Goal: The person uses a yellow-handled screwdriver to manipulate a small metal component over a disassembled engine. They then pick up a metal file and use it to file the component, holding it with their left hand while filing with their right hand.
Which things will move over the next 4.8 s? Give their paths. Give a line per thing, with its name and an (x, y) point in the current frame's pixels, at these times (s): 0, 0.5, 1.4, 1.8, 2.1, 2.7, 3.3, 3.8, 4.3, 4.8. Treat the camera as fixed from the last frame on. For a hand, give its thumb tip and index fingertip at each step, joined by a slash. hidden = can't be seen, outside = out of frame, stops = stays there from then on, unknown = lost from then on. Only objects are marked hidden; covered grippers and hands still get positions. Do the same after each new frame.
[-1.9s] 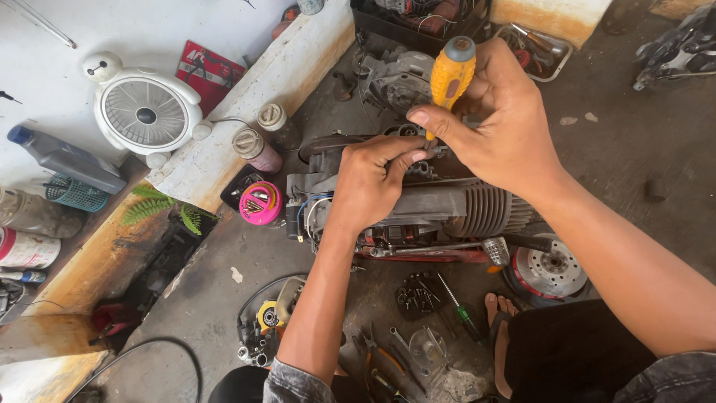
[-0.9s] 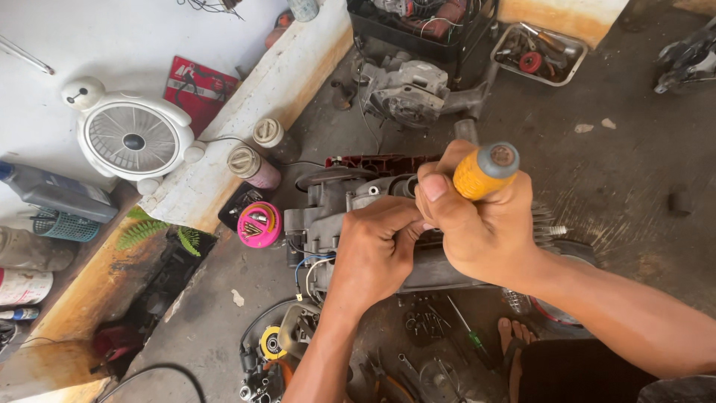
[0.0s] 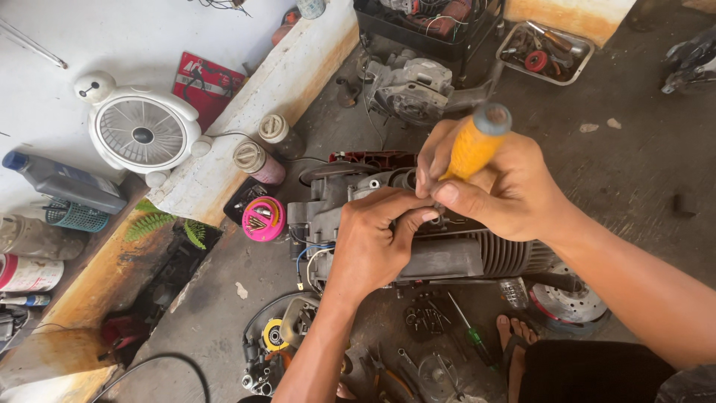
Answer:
yellow-handled screwdriver: (470, 154) (467, 175) (454, 177) (455, 175) (452, 180) (445, 182) (449, 175) (445, 169) (452, 161) (447, 168)
left hand: (431, 210)/(437, 207) (430, 206)/(439, 204) (439, 217)/(438, 205) (443, 215)/(439, 206) (433, 212)/(429, 204) (430, 211)/(430, 203) (440, 215)/(439, 206) (435, 216)/(440, 204) (429, 223)/(438, 226) (426, 219)/(435, 220)
right hand: (439, 188)/(435, 175) (440, 215)/(470, 181) (453, 207)/(434, 185) (451, 208)/(435, 184) (444, 219)/(431, 180) (440, 220)/(432, 188) (446, 210)/(433, 197) (440, 205)/(430, 196) (460, 193)/(427, 179) (446, 209)/(431, 181)

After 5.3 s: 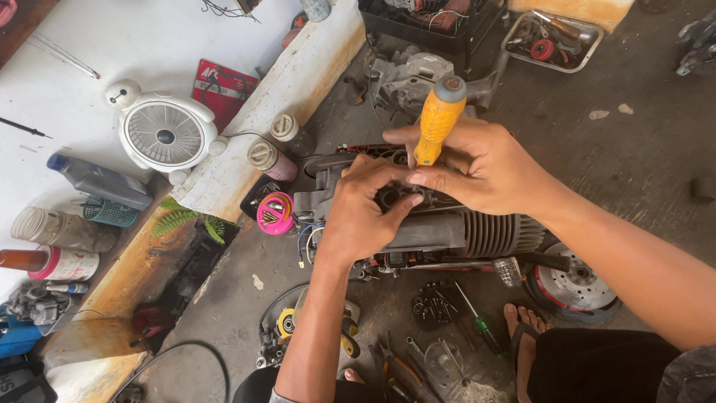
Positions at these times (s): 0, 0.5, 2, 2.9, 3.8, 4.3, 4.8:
yellow-handled screwdriver: (434, 131) (424, 126) outside outside outside outside (377, 369)
small metal screw: (416, 189) (417, 188) (418, 339) (402, 391) outside (391, 395) (347, 375)
left hand: (415, 194)/(420, 181) (416, 195)/(418, 183) (416, 347)/(413, 328) outside/(407, 359) outside/(397, 376) (388, 402)/(390, 385) (342, 379)/(341, 372)
right hand: (416, 172)/(394, 137) (419, 167)/(398, 125) (442, 331)/(435, 315) (456, 359)/(451, 334) (445, 377)/(439, 356) (427, 378)/(415, 354) (419, 352)/(416, 330)

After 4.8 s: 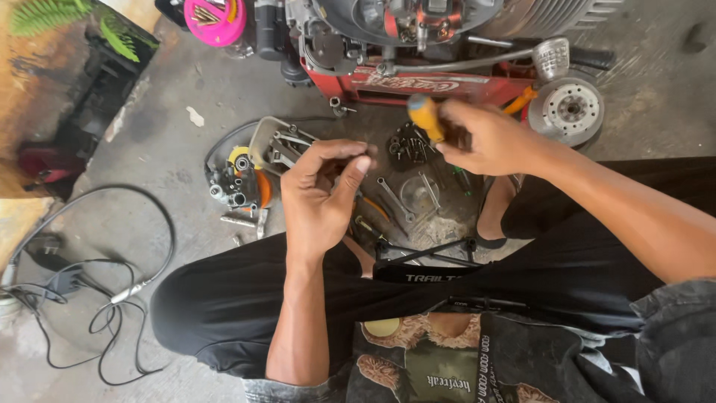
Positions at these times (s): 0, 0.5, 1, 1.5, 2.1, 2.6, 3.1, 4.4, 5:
yellow-handled screwdriver: (431, 125) (426, 139) (434, 135) (431, 135) (409, 148) stops
small metal screw: (370, 152) (324, 154) (295, 150) (270, 155) (237, 172) (236, 188) (224, 204) (295, 192) (319, 170)
flat metal file with black and yellow handle: hidden hidden (308, 173) (308, 173) hidden hidden (311, 180) (355, 134) (332, 146)
left hand: (363, 157)/(363, 148) (320, 162)/(317, 155) (297, 155)/(292, 146) (276, 160)/(267, 149) (237, 177)/(232, 165) (238, 197)/(238, 173) (226, 210)/(235, 195) (305, 201)/(300, 175) (318, 188)/(316, 169)
right hand: (437, 153)/(437, 129) (432, 152)/(437, 138) (437, 151)/(446, 138) (438, 144)/(444, 135) (300, 183)/(302, 165) (282, 183)/(283, 169) (305, 191)/(313, 167) (402, 211)/(390, 165) (382, 201)/(376, 171)

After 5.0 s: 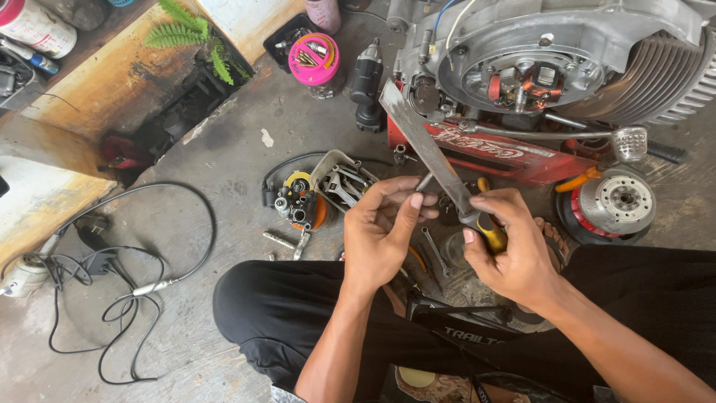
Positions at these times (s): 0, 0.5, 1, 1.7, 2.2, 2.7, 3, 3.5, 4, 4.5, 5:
flat metal file with black and yellow handle: (439, 166) (428, 164) (420, 151) (418, 149) (417, 155) (414, 161) (419, 157) (416, 163) (420, 162) (422, 142) (414, 142)
left hand: (420, 199)/(421, 183) (427, 200)/(426, 181) (414, 192)/(416, 184) (416, 192)/(417, 187) (415, 192)/(416, 187) (418, 191)/(419, 188) (419, 191)/(422, 189) (414, 190)/(416, 186) stops
right hand: (467, 226)/(472, 196) (475, 224)/(460, 197) (465, 218)/(447, 191) (461, 220)/(444, 196) (464, 224)/(446, 199) (465, 226)/(443, 204) (464, 225)/(448, 201) (466, 230)/(444, 206) (468, 231)/(447, 207) (471, 219)/(448, 193) (465, 216)/(443, 191)

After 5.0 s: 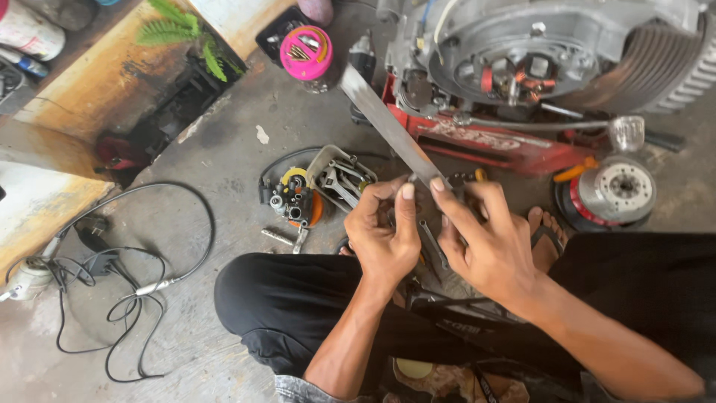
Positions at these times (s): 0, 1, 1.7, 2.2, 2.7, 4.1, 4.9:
flat metal file with black and yellow handle: (402, 141) (406, 157) (402, 148) (402, 139) (403, 142) (401, 141) (403, 157)

